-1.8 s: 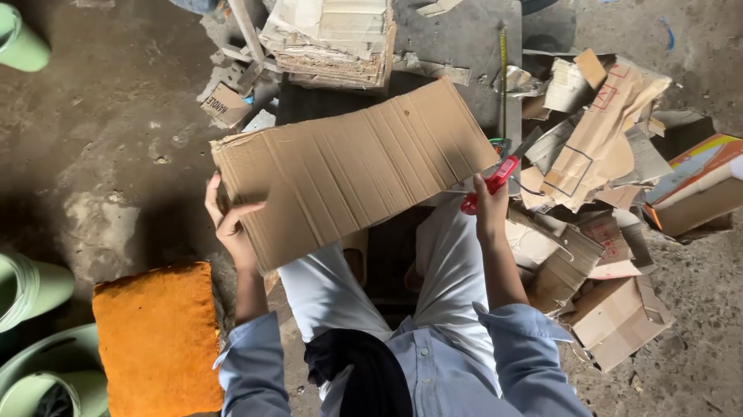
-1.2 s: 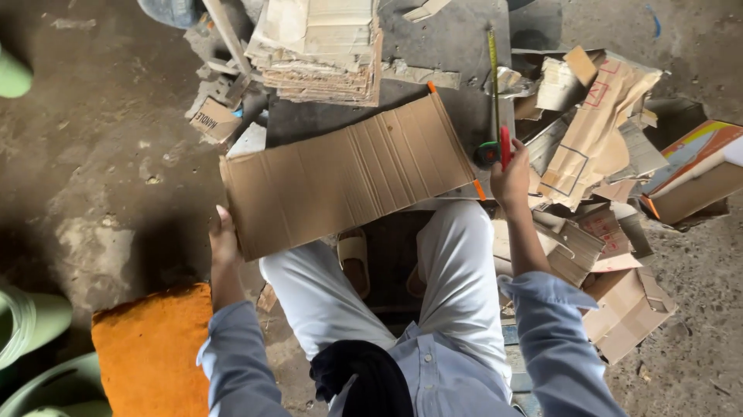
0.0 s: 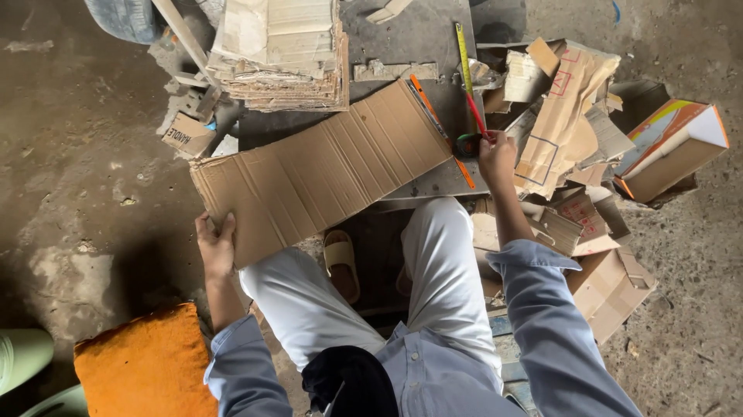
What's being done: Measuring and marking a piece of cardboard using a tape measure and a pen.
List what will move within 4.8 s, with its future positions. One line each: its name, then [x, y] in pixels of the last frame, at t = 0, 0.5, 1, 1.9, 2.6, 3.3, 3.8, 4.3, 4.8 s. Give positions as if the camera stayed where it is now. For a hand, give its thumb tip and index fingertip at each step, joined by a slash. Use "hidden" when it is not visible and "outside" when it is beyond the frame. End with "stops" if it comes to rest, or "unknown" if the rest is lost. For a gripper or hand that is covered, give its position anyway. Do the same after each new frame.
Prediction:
long brown cardboard sheet: [323, 171] [324, 177] [345, 177] [397, 153] [402, 156] [405, 155] [400, 146] [397, 137] [403, 139]
red utility knife: [475, 112] [443, 87] stops
green tape measure with yellow blade: [467, 145] [467, 140] [518, 171] [417, 276] [416, 275] [412, 273] [400, 265] [369, 261] [369, 267]
left hand: [227, 214]/[213, 208] [232, 221]/[216, 214] [275, 230]/[254, 230] [312, 235]/[284, 231] [310, 216]/[298, 198] [312, 210]/[296, 195] [302, 191]/[289, 175] [292, 172]/[283, 152] [302, 174]/[289, 156]
right hand: [481, 141]/[487, 135] [453, 145]/[488, 118] [506, 166]/[521, 147] [414, 265]/[405, 256] [412, 259]/[412, 262] [407, 250]/[412, 261] [400, 241]/[399, 249] [376, 246]/[369, 246] [374, 253]/[368, 254]

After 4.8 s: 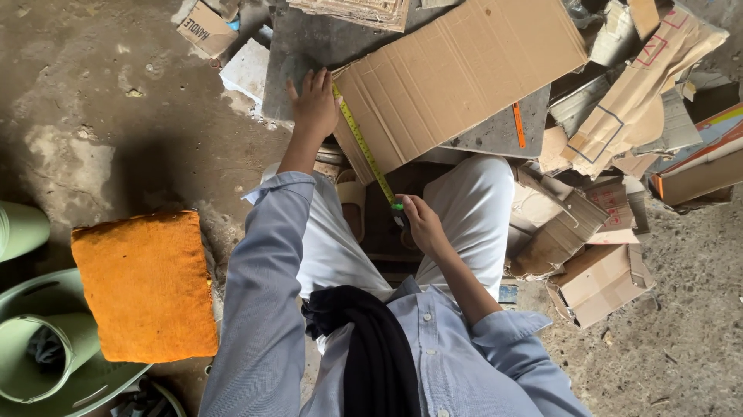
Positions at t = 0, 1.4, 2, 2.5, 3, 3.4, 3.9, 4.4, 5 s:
long brown cardboard sheet: [457, 81] [457, 81] [457, 81] [463, 66] [420, 87] [431, 75] [444, 58] [454, 67] [454, 67]
green tape measure with yellow blade: [399, 212] [404, 212] [380, 172] [405, 204] [393, 203] [373, 162] [390, 192] [401, 200] [392, 194]
silver pen: hidden hidden hidden hidden hidden hidden outside [527, 96] [460, 124]
left hand: [340, 96]/[328, 73] [373, 144]/[332, 77] [375, 144]/[338, 84] [374, 144]/[339, 80] [365, 146]/[333, 76] [351, 101]/[331, 68] [357, 107]/[331, 73] [374, 140]/[337, 84] [374, 138]/[335, 82]
right hand: [406, 198]/[395, 199] [412, 199]/[404, 200] [463, 153]/[461, 147] [536, 77]/[569, 62] [507, 84]/[493, 79] [532, 34]/[543, 23] [581, 21]/[586, 10] [521, 100]/[527, 92] [438, 120]/[441, 121]

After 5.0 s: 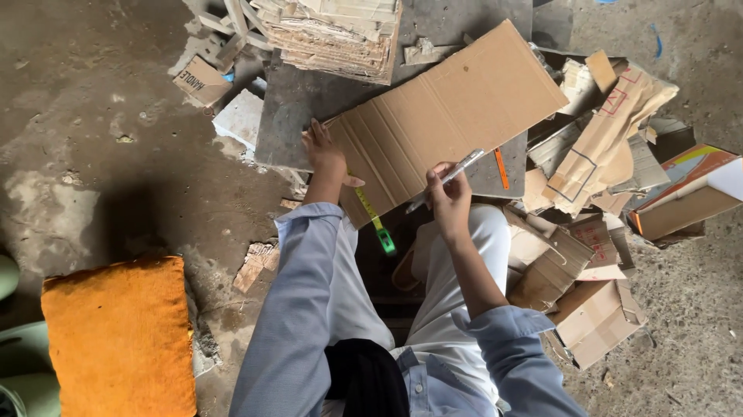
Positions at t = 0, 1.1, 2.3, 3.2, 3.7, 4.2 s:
green tape measure with yellow blade: [385, 240] [369, 212] [374, 230] [374, 222] [375, 223] [384, 227]
silver pen: [450, 175] [408, 193] [409, 195] [416, 208] [375, 265] [381, 236]
left hand: [366, 186]/[328, 134] [357, 186]/[326, 127] [344, 175]/[326, 127] [368, 192]/[328, 134] stops
right hand: [430, 172]/[433, 172] [375, 198]/[382, 199] [377, 198]/[382, 199] [376, 202]/[382, 201] [359, 258]/[387, 227] [367, 231]/[402, 221]

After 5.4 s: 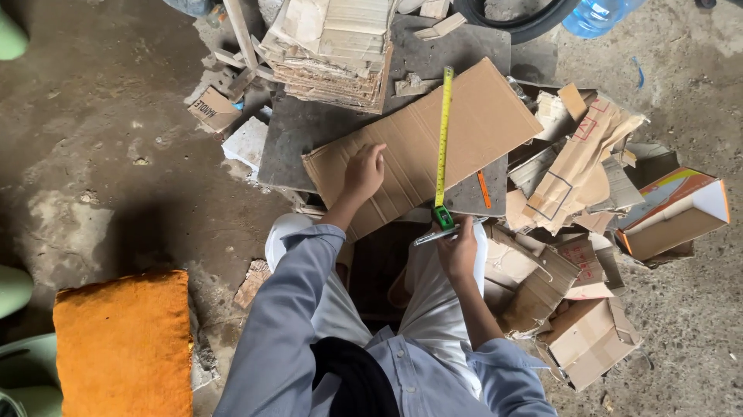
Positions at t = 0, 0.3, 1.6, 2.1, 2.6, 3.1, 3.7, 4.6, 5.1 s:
green tape measure with yellow blade: [442, 218] [438, 222] [449, 235] [442, 235] [427, 226] [425, 222] [425, 221] [427, 223] [421, 228]
silver pen: [439, 235] [439, 240] [454, 247] [451, 247] [466, 203] [456, 197] [455, 198] [454, 222] [409, 250]
left hand: [379, 157]/[385, 144] [373, 159]/[368, 141] [395, 156]/[382, 132] [414, 176]/[381, 133] [415, 184]/[381, 133] stops
right hand: [432, 228]/[454, 223] [430, 235]/[452, 227] [443, 247]/[462, 240] [439, 248]/[454, 241] [445, 194]/[446, 193] [424, 190]/[431, 193] [424, 190]/[432, 193] [463, 213]/[451, 218] [409, 229]/[426, 222]

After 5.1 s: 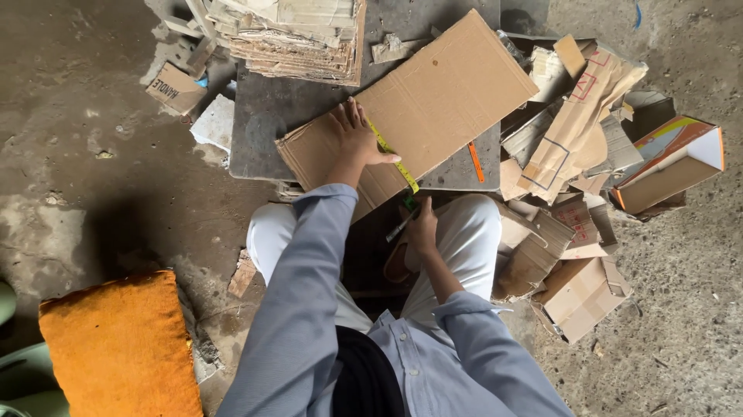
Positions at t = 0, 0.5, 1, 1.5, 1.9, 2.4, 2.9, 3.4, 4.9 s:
green tape measure with yellow blade: [411, 204] [442, 218] [419, 237] [405, 230] [400, 230] [401, 234] [400, 232] [379, 213] [394, 229]
silver pen: [401, 227] [434, 246] [414, 265] [389, 249] [386, 248] [388, 253] [385, 253] [385, 227] [414, 185]
left hand: [399, 159]/[361, 107] [377, 219]/[381, 182] [303, 169]/[295, 150] [329, 143]/[321, 119] [350, 148]/[332, 123] [350, 150]/[329, 124] [367, 165]/[330, 117] [369, 176]/[336, 124] [371, 175]/[334, 122]
right hand: [399, 205]/[417, 197] [432, 220]/[449, 208] [411, 244]/[424, 231] [402, 245]/[404, 228] [397, 243]/[401, 228] [401, 244]/[404, 230] [399, 245]/[403, 227] [401, 229]/[392, 202] [383, 186]/[391, 188]

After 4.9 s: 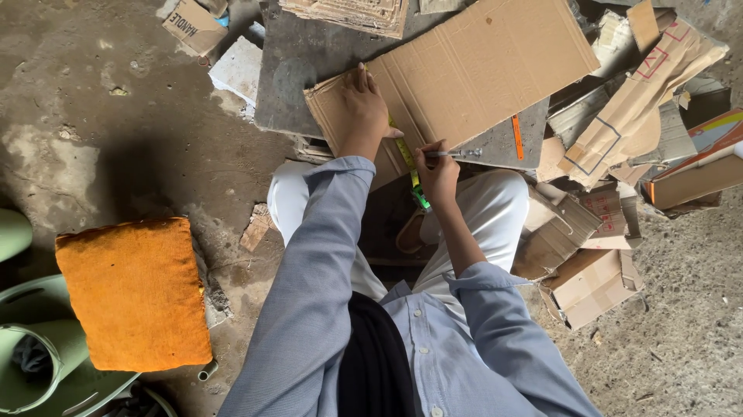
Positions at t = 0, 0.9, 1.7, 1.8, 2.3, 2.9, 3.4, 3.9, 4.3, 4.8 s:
long brown cardboard sheet: [450, 81] [450, 81] [450, 81] [449, 84] [433, 85] [439, 89] [431, 86] stops
green tape measure with yellow blade: [420, 198] [414, 171] [470, 198] [486, 188] [501, 178] [477, 173] [472, 167] [464, 179] [458, 175] [446, 168]
silver pen: [450, 153] [419, 201] [455, 217] [479, 209] [494, 192] [470, 181] [469, 179] [462, 183] [468, 184] [506, 153]
left hand: [403, 138]/[369, 74] [401, 139]/[369, 77] [389, 154]/[378, 122] [407, 186]/[396, 139] [351, 164]/[364, 142] [462, 97]/[477, 69] [463, 78]/[451, 42] [462, 71]/[450, 32] [460, 77]/[447, 34] [459, 96]/[444, 32]
right hand: [417, 150]/[424, 154] [426, 186]/[431, 174] [453, 200]/[472, 183] [468, 190]/[489, 173] [487, 180]/[507, 170] [470, 181]/[482, 177] [470, 186]/[479, 174] [459, 190]/[471, 177] [457, 180]/[474, 173] [482, 132]/[486, 130]

